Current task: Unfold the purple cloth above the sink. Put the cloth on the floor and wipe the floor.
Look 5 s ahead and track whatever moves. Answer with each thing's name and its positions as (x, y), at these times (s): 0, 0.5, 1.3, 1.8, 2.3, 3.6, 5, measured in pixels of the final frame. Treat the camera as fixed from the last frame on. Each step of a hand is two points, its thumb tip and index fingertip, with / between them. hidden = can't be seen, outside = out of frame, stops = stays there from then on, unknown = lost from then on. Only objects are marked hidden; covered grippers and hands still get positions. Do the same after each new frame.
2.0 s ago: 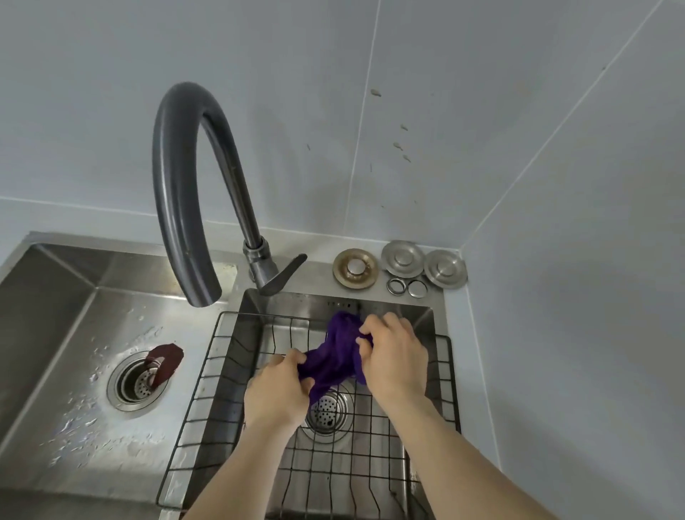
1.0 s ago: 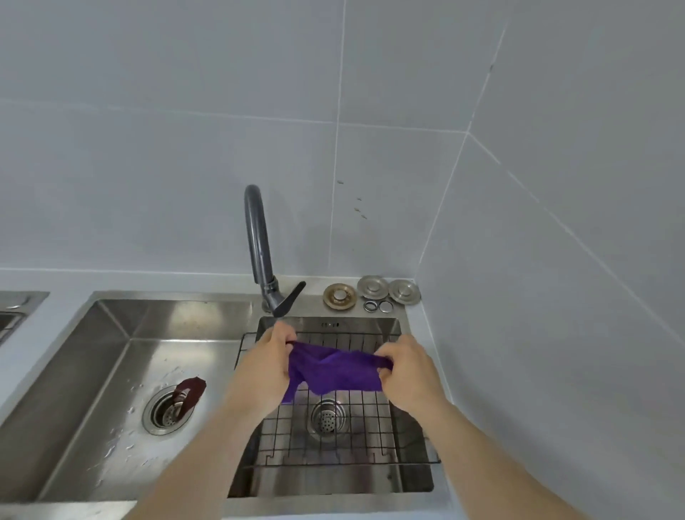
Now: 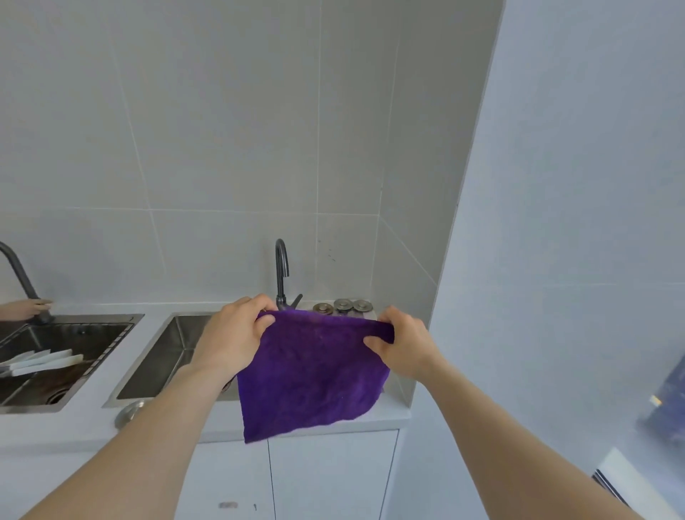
purple cloth: (312, 371) (361, 491) outside outside outside outside outside
left hand: (269, 315)/(274, 317) (314, 417)/(310, 419) outside outside outside outside outside
right hand: (368, 340)/(378, 330) (418, 426)/(425, 419) outside outside outside outside outside

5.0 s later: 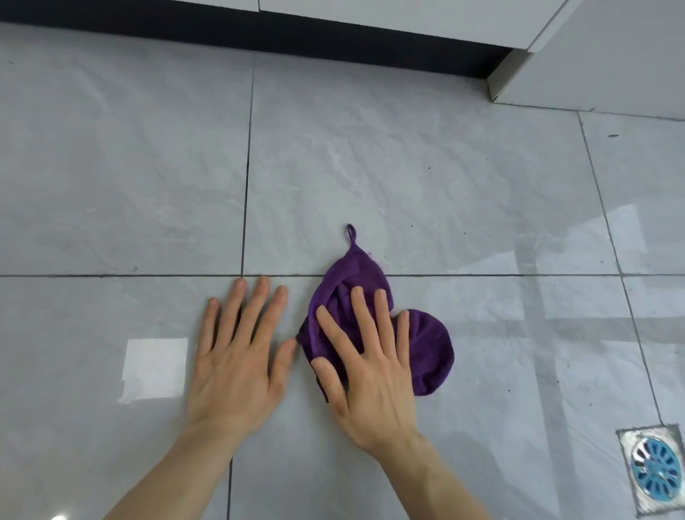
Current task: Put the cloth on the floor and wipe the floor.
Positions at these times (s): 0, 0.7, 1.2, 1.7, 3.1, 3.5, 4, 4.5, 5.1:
purple cloth: (369, 322) (377, 235) (403, 257) (400, 343) (400, 310) (468, 219) (391, 192) (375, 247) (365, 345)
left hand: (287, 340)/(276, 291) (287, 343)/(276, 292) (287, 343)/(275, 291) (295, 353)/(282, 300) (287, 343)/(275, 291) stops
right hand: (321, 353)/(326, 307) (332, 251)/(344, 212) (365, 262)/(378, 230) (372, 379)/(362, 336) (369, 317)/(366, 275) (465, 231)/(482, 206) (365, 175)/(373, 149) (361, 264)/(342, 217) (342, 379)/(323, 323)

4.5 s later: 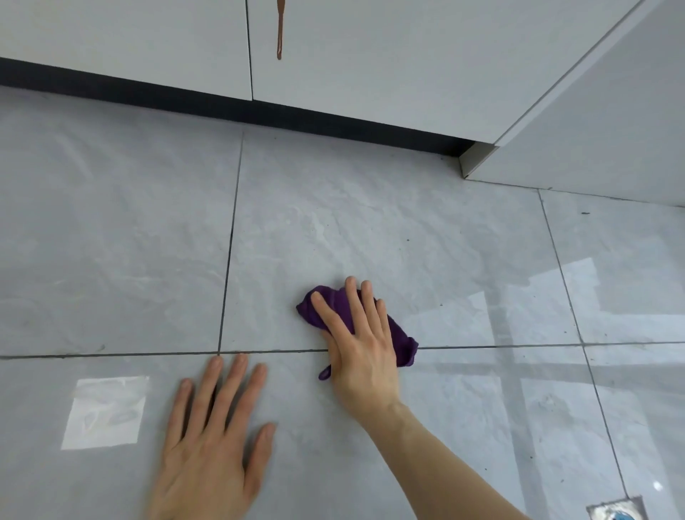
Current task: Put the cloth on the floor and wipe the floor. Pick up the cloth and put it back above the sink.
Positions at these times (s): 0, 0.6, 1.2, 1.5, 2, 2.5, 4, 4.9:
purple cloth: (355, 322) (344, 429) (357, 492) (441, 422) (410, 392) (354, 506) outside hidden
left hand: (263, 426)/(251, 369) (261, 426)/(253, 370) (261, 427)/(255, 371) (262, 427)/(252, 370) (262, 428)/(252, 370) (262, 427)/(255, 372) outside unknown
right hand: (341, 336)/(323, 292) (319, 468)/(301, 407) outside/(306, 479) (426, 418)/(439, 384) (388, 388)/(393, 351) outside/(313, 484) outside unknown

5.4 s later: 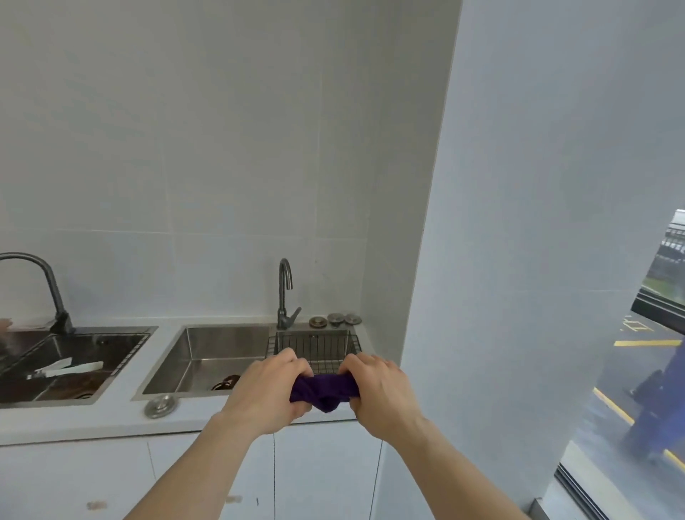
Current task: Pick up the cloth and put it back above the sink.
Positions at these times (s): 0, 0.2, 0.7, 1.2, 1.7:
purple cloth: (324, 390) (312, 367) (294, 343) (302, 321) (309, 330)
left hand: (314, 399)/(315, 377) (307, 377)/(305, 355) (284, 351)/(287, 330) (295, 327)/(296, 312) (301, 335)/(303, 324)
right hand: (355, 392)/(341, 372) (340, 372)/(328, 353) (318, 346)/(306, 330) (315, 323)/(310, 312) (318, 328)/(313, 324)

